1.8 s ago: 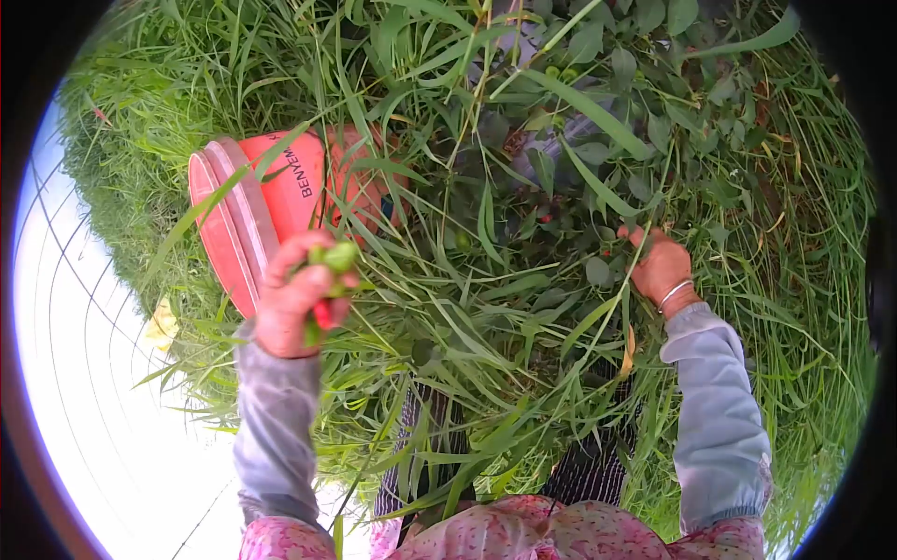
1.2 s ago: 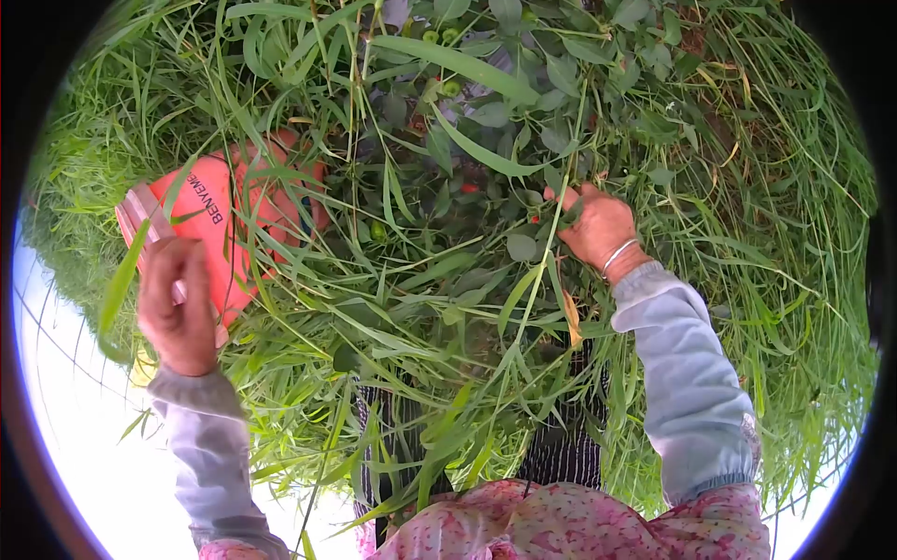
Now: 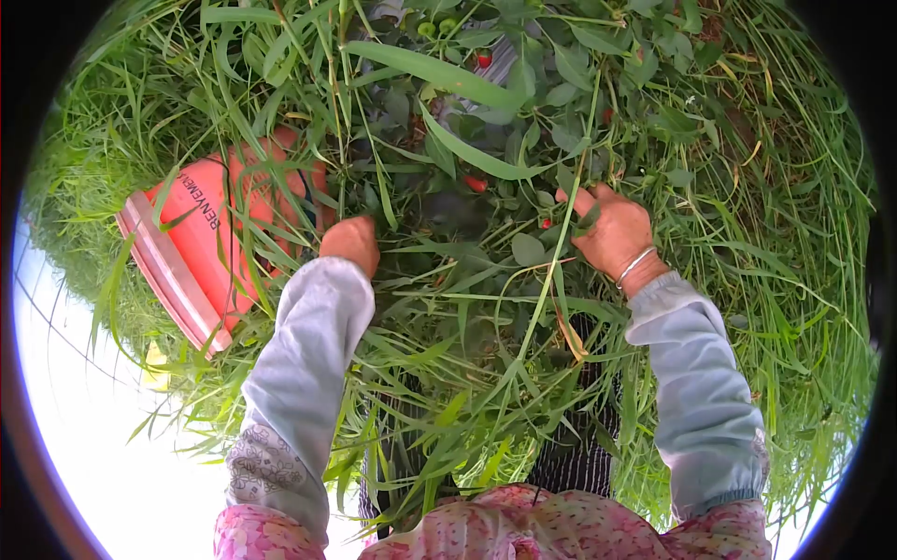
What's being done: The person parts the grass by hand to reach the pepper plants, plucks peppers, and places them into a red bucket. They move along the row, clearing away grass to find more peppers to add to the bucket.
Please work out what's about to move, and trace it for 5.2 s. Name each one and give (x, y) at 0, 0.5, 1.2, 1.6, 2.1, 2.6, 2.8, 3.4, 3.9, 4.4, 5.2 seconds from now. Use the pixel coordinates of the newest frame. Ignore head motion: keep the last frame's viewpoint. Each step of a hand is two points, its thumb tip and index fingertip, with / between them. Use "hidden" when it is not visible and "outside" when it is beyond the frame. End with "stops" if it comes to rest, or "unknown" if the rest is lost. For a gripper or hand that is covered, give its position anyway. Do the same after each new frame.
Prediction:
handful of green peppers: hidden hidden hidden hidden hidden hidden hidden (540, 187) (155, 275) (155, 275) hidden
clump of long grass: (367, 224) (393, 231) (355, 317) (348, 362) (326, 330) (377, 348) (377, 348) hidden hidden hidden hidden
leafy pepper plant: (521, 210) (530, 213) (537, 218) (534, 220) (525, 218) (525, 218) (526, 217) (442, 195) stops
left hand: (365, 238)/(365, 230) (401, 242)/(391, 229) (385, 347)/(386, 333) (364, 389)/(355, 381) (292, 356)/(308, 335) (364, 270)/(378, 255) (390, 257)/(403, 244) (405, 318)/(405, 307) (401, 331)/(408, 320) (406, 323)/(412, 316) (375, 332)/(372, 326)
right hand: (577, 232)/(563, 191) (583, 234)/(567, 192) (591, 239)/(573, 194) (589, 237)/(571, 194) (579, 229)/(565, 192) (577, 231)/(565, 193) (575, 231)/(566, 192) (474, 222)/(451, 142) (109, 374)/(102, 299) (321, 332)/(313, 327) (382, 286)/(385, 275)

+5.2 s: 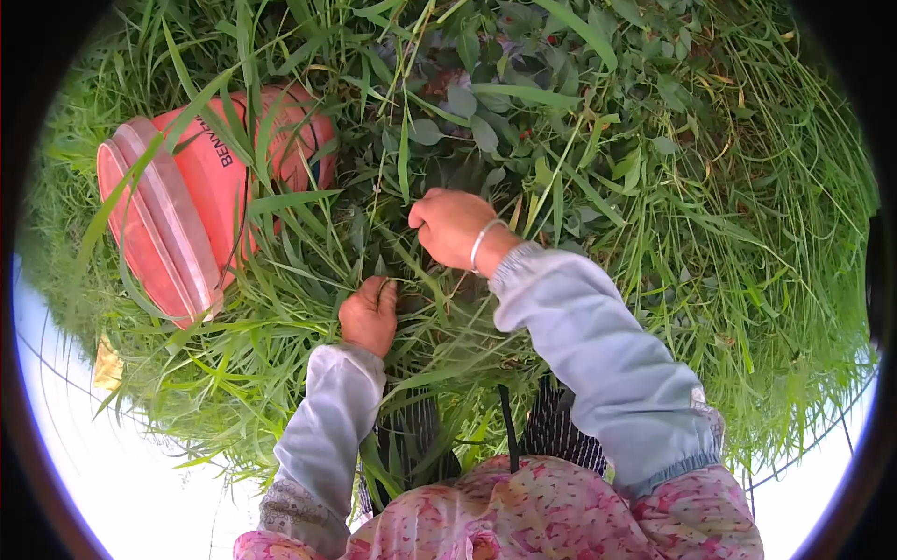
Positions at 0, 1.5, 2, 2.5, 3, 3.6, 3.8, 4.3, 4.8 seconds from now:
green pepper: (502, 234) (502, 234) (502, 234) (502, 234) (502, 234) (502, 234) (502, 234) (502, 234) (461, 253)
left hand: (394, 287)/(388, 282) (435, 244)/(432, 243) (440, 291)/(430, 273) (468, 233)/(470, 211) (470, 273)/(475, 229) (472, 261)/(473, 240) (459, 248)/(464, 242) (461, 260)/(459, 251) (470, 262)/(453, 252)
right hand: (417, 233)/(415, 225) (468, 274)/(456, 260) (475, 266)/(465, 252) (483, 277)/(476, 261) (488, 280)/(483, 261) (486, 276)/(477, 258) (483, 277)/(475, 262) (476, 280)/(469, 260) (474, 286)/(461, 272)

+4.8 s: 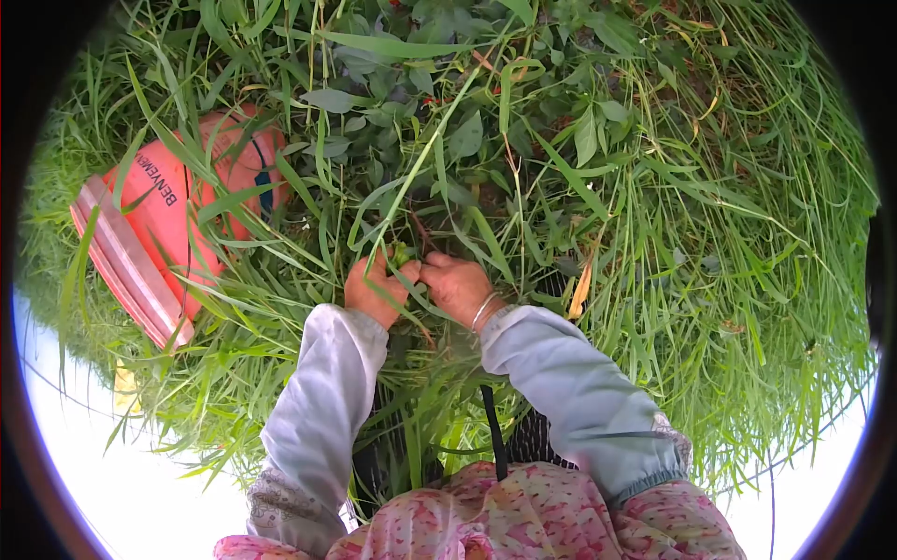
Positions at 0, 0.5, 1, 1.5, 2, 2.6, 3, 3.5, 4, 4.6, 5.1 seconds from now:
green pepper: (399, 256) (346, 296) hidden hidden hidden hidden hidden hidden hidden hidden hidden
small bunch of green peppers: hidden hidden hidden hidden hidden hidden hidden (456, 219) (475, 204) (499, 184) (496, 213)
left hand: (416, 263)/(401, 254) (361, 304)/(348, 276) (93, 295)/(79, 277) (428, 218)/(439, 206) (413, 221)/(406, 221) (437, 200)/(433, 196) (437, 182)/(436, 182) (435, 238)/(428, 215) (466, 247)/(447, 189) (467, 230)/(443, 185) (456, 209)/(471, 227)
right hand: (430, 287)/(414, 273) (427, 293)/(415, 281) (426, 307)/(419, 302) (419, 309)/(416, 306) (425, 301)/(408, 282) (451, 295)/(444, 282) (442, 303)/(437, 298) (423, 226)/(424, 228) (462, 201)/(453, 220) (473, 185)/(462, 183) (494, 182)/(480, 192)

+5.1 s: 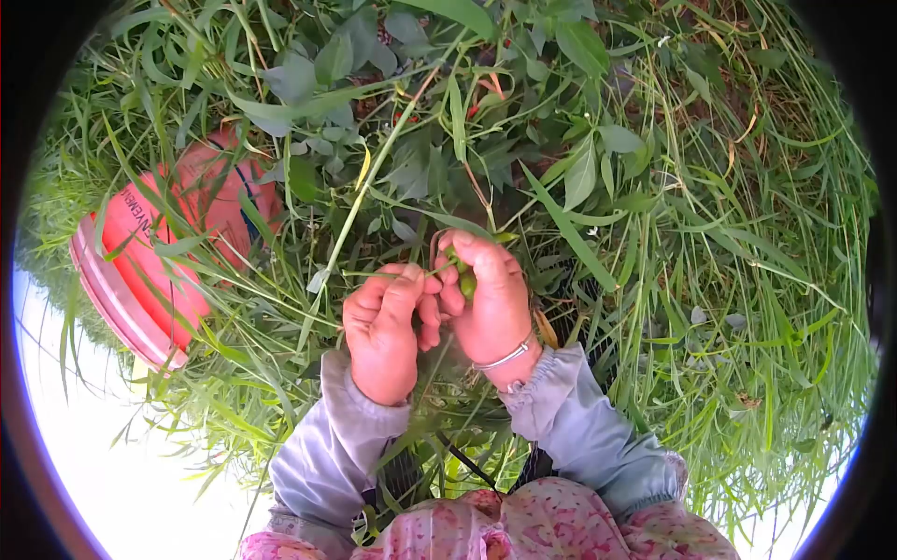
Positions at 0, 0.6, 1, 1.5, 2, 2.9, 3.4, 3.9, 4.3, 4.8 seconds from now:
small bunch of green peppers: (464, 276) (495, 248) (459, 316) (385, 389) (452, 297) (598, 344) hidden hidden hidden hidden
leafy pepper plant: (385, 168) (366, 152) (357, 132) (394, 206) (411, 132) (504, 183) (550, 198) (566, 195) (598, 200) (597, 200)
left hand: (413, 273)/(433, 292) (404, 208)/(398, 198) (379, 177)/(378, 175) (371, 314)/(374, 302) (442, 318)/(446, 268) (601, 224)/(509, 148) (659, 263)/(617, 188) (594, 350)/(596, 282) (420, 243)/(431, 233) (484, 218)/(482, 190)
right hand: (463, 237)/(447, 248) (514, 206)/(492, 207) (483, 295)/(445, 339) (398, 419)/(342, 397) (451, 262)/(403, 223) (590, 362)/(584, 311) (554, 167)/(545, 142) (618, 164)/(604, 132) (650, 171)/(629, 137) (650, 174)/(628, 145)

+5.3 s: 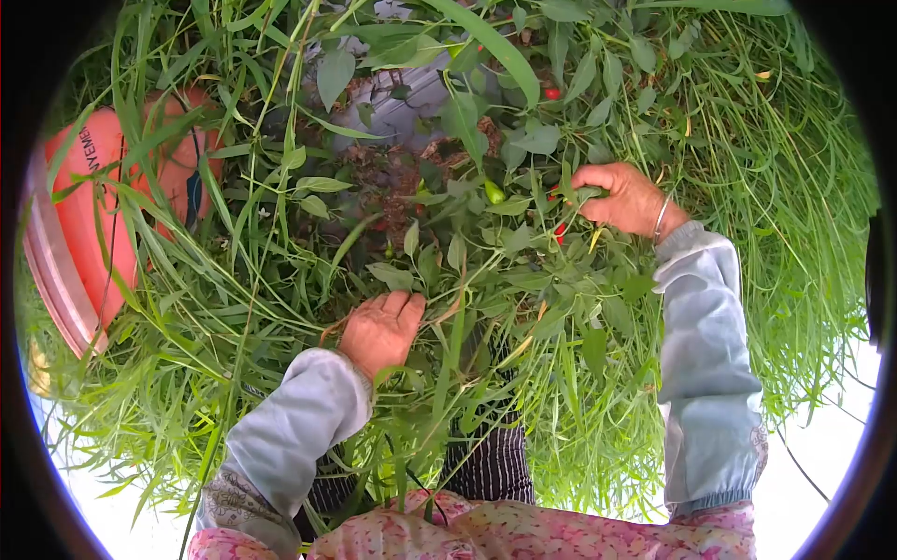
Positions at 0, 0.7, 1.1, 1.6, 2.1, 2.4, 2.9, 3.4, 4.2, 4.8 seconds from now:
bunch of light green peppers: hidden hidden hidden (424, 194) (403, 194) (399, 194) (361, 169) (389, 175) (267, 232) (209, 294)
leafy pepper plant: (530, 238) (521, 240) (533, 237) (530, 230) (516, 233) (510, 232) (494, 222) (494, 226) (468, 228) (450, 223)
left hand: (408, 324)/(417, 300) (386, 286)/(391, 271) (396, 197)/(398, 182) (424, 208)/(424, 185) (406, 219)/(409, 206) (413, 208)/(411, 205) (374, 186)/(369, 173) (402, 186)/(389, 169) (270, 216)/(285, 208) (209, 287)/(224, 262)
right hand: (584, 212)/(569, 193) (572, 214)/(560, 196) (598, 219)/(584, 200) (600, 218)/(587, 201) (587, 213)/(579, 199) (580, 211)/(571, 199) (563, 209)/(555, 194) (556, 208)/(550, 196) (543, 206)/(533, 192) (533, 209)/(519, 190)

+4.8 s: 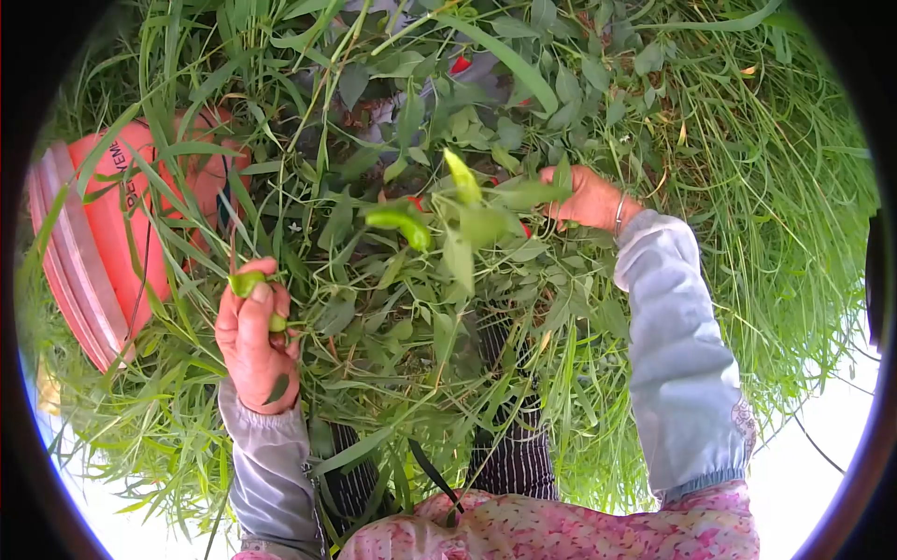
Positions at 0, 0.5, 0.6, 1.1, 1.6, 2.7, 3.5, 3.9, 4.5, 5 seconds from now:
small bunch of green peppers: hidden (440, 321) (433, 301) (427, 304) (430, 308) hidden (553, 280) (625, 318) (554, 203) (569, 201)
bunch of light green peppers: (255, 294) (402, 391) (439, 404) (379, 321) (410, 267) hidden hidden hidden hidden hidden
leafy pepper plant: (469, 231) (456, 248) (443, 231) (446, 230) (449, 226) (441, 223) (520, 240) (551, 241) (518, 236) (518, 218)
left hand: (257, 287)/(269, 265) (411, 392)/(404, 359) (433, 402)/(431, 368) (389, 337)/(387, 313) (409, 275)/(409, 256) unknown
right hand: (545, 214)/(531, 197) (425, 321)/(436, 298) (404, 317)/(421, 307) (422, 315)/(433, 301) (427, 316)/(438, 306) (418, 283)/(423, 266) (581, 258)/(576, 235) (636, 296)/(630, 287) (555, 219)/(553, 199) (559, 212)/(558, 203)

